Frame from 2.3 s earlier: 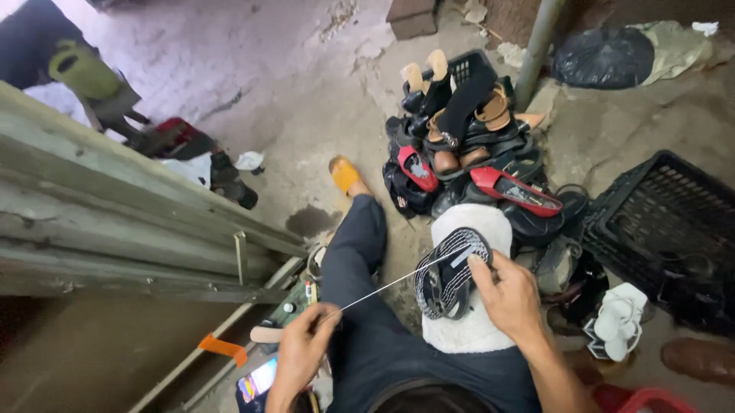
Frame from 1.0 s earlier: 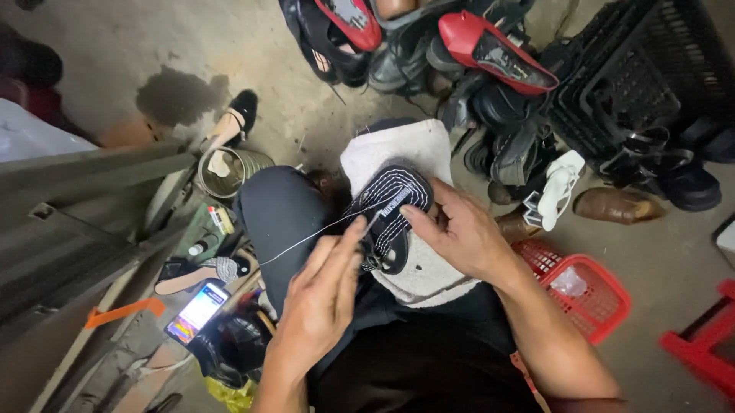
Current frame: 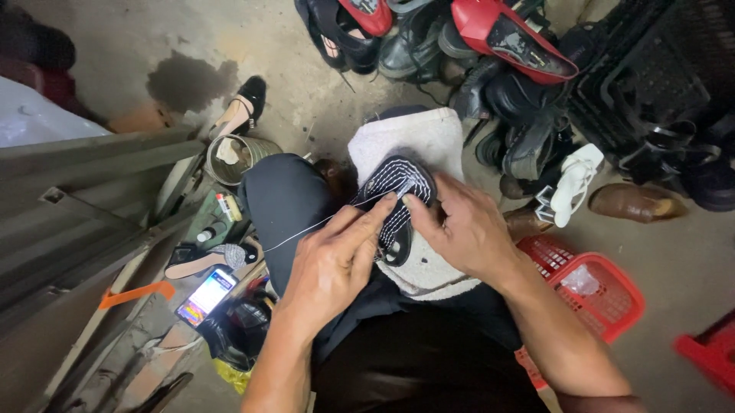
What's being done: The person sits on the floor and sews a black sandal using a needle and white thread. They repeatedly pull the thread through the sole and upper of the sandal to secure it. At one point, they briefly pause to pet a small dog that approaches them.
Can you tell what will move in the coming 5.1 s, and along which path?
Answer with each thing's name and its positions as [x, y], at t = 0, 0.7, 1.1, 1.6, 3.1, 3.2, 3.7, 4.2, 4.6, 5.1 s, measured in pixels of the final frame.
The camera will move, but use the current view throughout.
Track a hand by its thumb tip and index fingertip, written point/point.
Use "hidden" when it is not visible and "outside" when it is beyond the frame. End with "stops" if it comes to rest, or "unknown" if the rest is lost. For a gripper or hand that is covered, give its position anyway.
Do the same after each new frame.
black sandal with white stitching: [395, 209] [357, 213] [336, 230] [339, 231] [335, 230] [339, 227] [350, 211] [365, 210] [366, 210] [349, 218]
sewing awl needle: [400, 194] [343, 194] [300, 217] [311, 213] [295, 220] [303, 213] [319, 261] [341, 215] [343, 221] [155, 313]
white thread: [316, 226] [325, 210] [330, 202] [325, 212] [311, 205] [318, 206] [326, 229] [345, 206] [349, 205] [266, 236]
left hand: [371, 232]/[390, 197] [321, 210]/[348, 196] [292, 230]/[305, 216] [304, 224]/[314, 216] [305, 217]/[287, 184] [306, 206]/[312, 192] [338, 248]/[331, 257] [331, 222]/[337, 210] [343, 221]/[349, 215] [175, 300]/[177, 316]
right hand: [408, 201]/[418, 192] [345, 202]/[376, 207] [438, 158]/[449, 153] [376, 249]/[360, 255] [325, 254]/[323, 182] [324, 233]/[322, 175] [342, 211]/[350, 188] [367, 198]/[375, 185] [367, 198]/[376, 188] [436, 146]/[449, 168]

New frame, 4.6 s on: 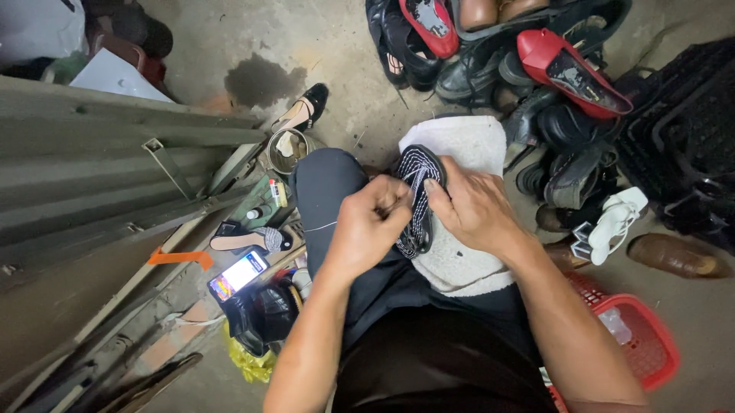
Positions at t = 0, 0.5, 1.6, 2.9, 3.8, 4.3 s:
black sandal with white stitching: [418, 201] [401, 206] [420, 195] [430, 196] [401, 200] [390, 210]
sewing awl needle: [402, 201] [217, 259] [406, 217] [432, 179] [394, 184] [368, 190]
white thread: [410, 187] [328, 206] [336, 203] [361, 187] [381, 184] [391, 182]
left hand: [402, 200]/[409, 196] [236, 251]/[234, 266] [407, 208]/[421, 186] [407, 213]/[428, 196] [376, 198]/[403, 185] [357, 195]/[374, 189]
right hand: [428, 183]/[434, 178] [495, 149]/[504, 171] [422, 208]/[448, 194] [447, 186]/[471, 197] [397, 197]/[422, 200] [455, 161]/[460, 155]

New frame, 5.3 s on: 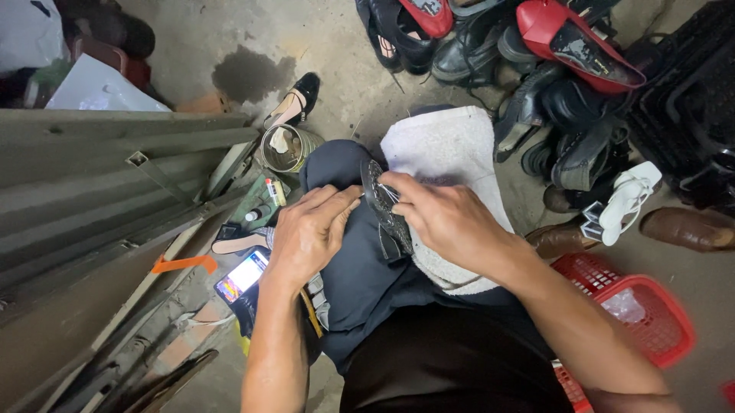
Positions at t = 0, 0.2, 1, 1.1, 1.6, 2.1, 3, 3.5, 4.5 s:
black sandal with white stitching: [386, 210] [385, 213] [393, 213] [393, 213] [401, 202] [405, 202] [414, 202] [402, 204] [390, 209]
sewing awl needle: [359, 196] [357, 202] [331, 220] [333, 221] [380, 217] [391, 201] [410, 195] [303, 235] [368, 208]
white thread: [389, 193] [397, 192] [365, 189] [366, 191] [347, 202] [355, 197] [327, 210] [364, 196] [381, 192]
left hand: [350, 199]/[364, 197] [365, 206]/[361, 206] [343, 222]/[343, 231] [352, 220]/[352, 223] [393, 221]/[393, 225] [396, 212]/[382, 234] [403, 191]/[406, 187] [303, 234]/[306, 252] [372, 212]/[379, 202]
right hand: [402, 211]/[378, 176] [419, 198]/[404, 162] [485, 256]/[463, 265] [471, 257]/[462, 265] [400, 205]/[416, 193] [413, 194]/[423, 184] [425, 191]/[429, 175] [404, 199]/[423, 194] [411, 207]/[421, 211]

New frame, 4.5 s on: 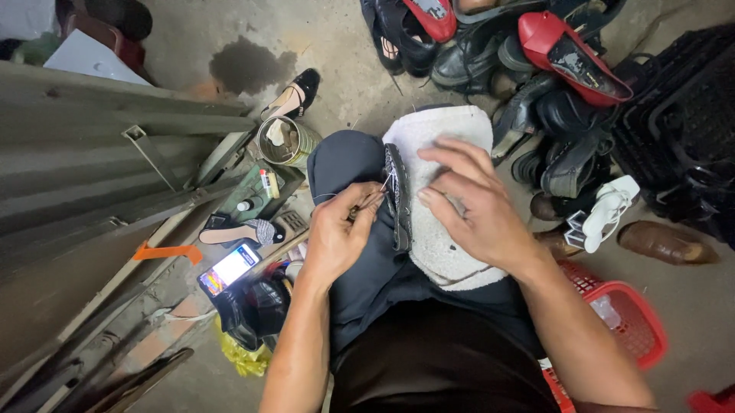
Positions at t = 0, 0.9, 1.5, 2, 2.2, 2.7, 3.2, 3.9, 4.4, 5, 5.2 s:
black sandal with white stitching: [396, 197] [403, 194] [436, 184] [438, 223] [438, 222] [439, 222] [440, 222] [432, 227] [404, 231] stops
sewing awl needle: [374, 195] [392, 206] [386, 194] [417, 190] [428, 181] [429, 178] [430, 179] [417, 180] [376, 186] [371, 191] [369, 193]
white thread: [387, 181] [331, 195] [417, 177] [326, 205] stops
left hand: [377, 199]/[386, 190] [388, 199]/[401, 183] [373, 205]/[391, 187] [405, 216]/[415, 182] [410, 209]/[425, 187] [408, 203]/[426, 184] [405, 205]/[426, 184] [392, 208]/[417, 189] [348, 207]/[372, 192] [361, 195]/[386, 184] [358, 192]/[383, 180]
right hand: [421, 193]/[429, 199] [402, 201]/[434, 215] [468, 172]/[467, 182] [449, 186]/[466, 195] [447, 187]/[465, 194] [449, 188]/[462, 194] [449, 189]/[463, 195] [423, 190]/[443, 198] [389, 222]/[398, 189] [388, 222]/[399, 189] [381, 229]/[396, 191]

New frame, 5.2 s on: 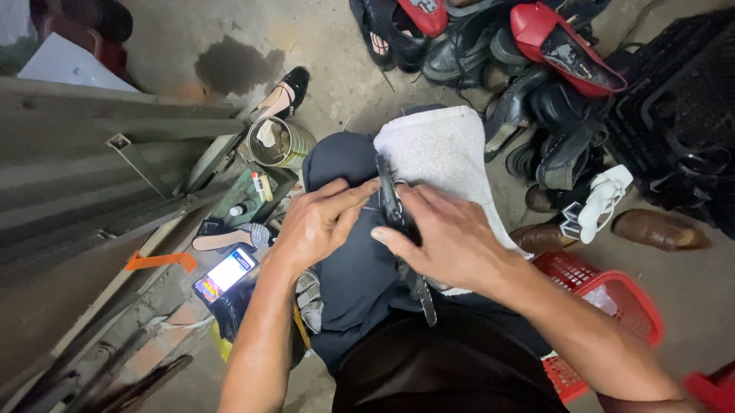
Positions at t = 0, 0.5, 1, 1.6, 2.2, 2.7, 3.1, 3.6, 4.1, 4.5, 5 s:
black sandal with white stitching: [403, 235] [397, 247] [397, 255] [401, 253] [411, 254] [407, 241] [407, 241] [404, 240] [405, 247] [412, 248] [415, 248]
sewing awl needle: [366, 194] [362, 199] [362, 202] [370, 198] [336, 219] [347, 207] [346, 204] [362, 213] [373, 242] [380, 244] [367, 197]
white thread: [371, 208] [383, 182] [391, 211] [397, 188] [360, 204] [367, 199] [364, 189] [372, 200] [352, 215] [356, 216] [381, 195]
left hand: [355, 195]/[380, 182] [356, 206]/[367, 197] [359, 207]/[367, 199] [375, 206]/[375, 196] [367, 223]/[327, 231] [338, 209]/[343, 234] [357, 210]/[348, 185] [367, 224]/[369, 232] [384, 238]/[392, 240] [394, 248]/[395, 239] [365, 195]/[360, 182]
right hand: [380, 232]/[393, 192] [399, 186]/[396, 172] [403, 220]/[395, 218] [412, 200]/[389, 168] [405, 192]/[375, 174] [435, 225]/[433, 229] [446, 217]/[474, 234] [384, 211]/[397, 169] [387, 207]/[398, 178] [396, 204]/[406, 179] [405, 205]/[412, 177]

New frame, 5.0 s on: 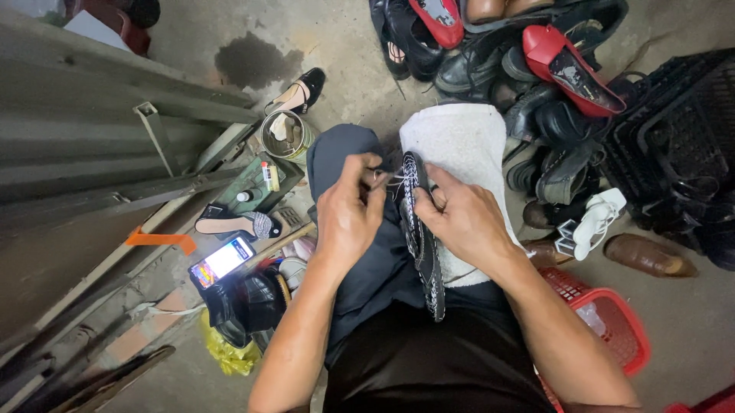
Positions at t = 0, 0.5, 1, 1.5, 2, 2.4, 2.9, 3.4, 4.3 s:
sewing awl needle: [381, 180] [413, 196] [366, 209] [400, 206] [397, 191] [416, 183] [309, 221] [260, 212] [392, 197]
white thread: [394, 181] [331, 208] [388, 195] [335, 207] [406, 185] [327, 211] [371, 187] [366, 187] [415, 172]
left hand: [380, 178]/[376, 165] [403, 192]/[408, 178] [373, 209]/[380, 199] [413, 206]/[416, 203] [397, 196]/[392, 204] [407, 190]/[408, 183] [308, 218]/[313, 236] [275, 202]/[274, 201] [380, 196]/[393, 180]
right hand: [417, 192]/[424, 168] [425, 195]/[430, 170] [420, 192]/[425, 171] [429, 193]/[433, 170] [430, 191]/[432, 169] [431, 191]/[433, 169] [418, 191]/[419, 172] [499, 198]/[494, 206] [436, 181]/[419, 172]

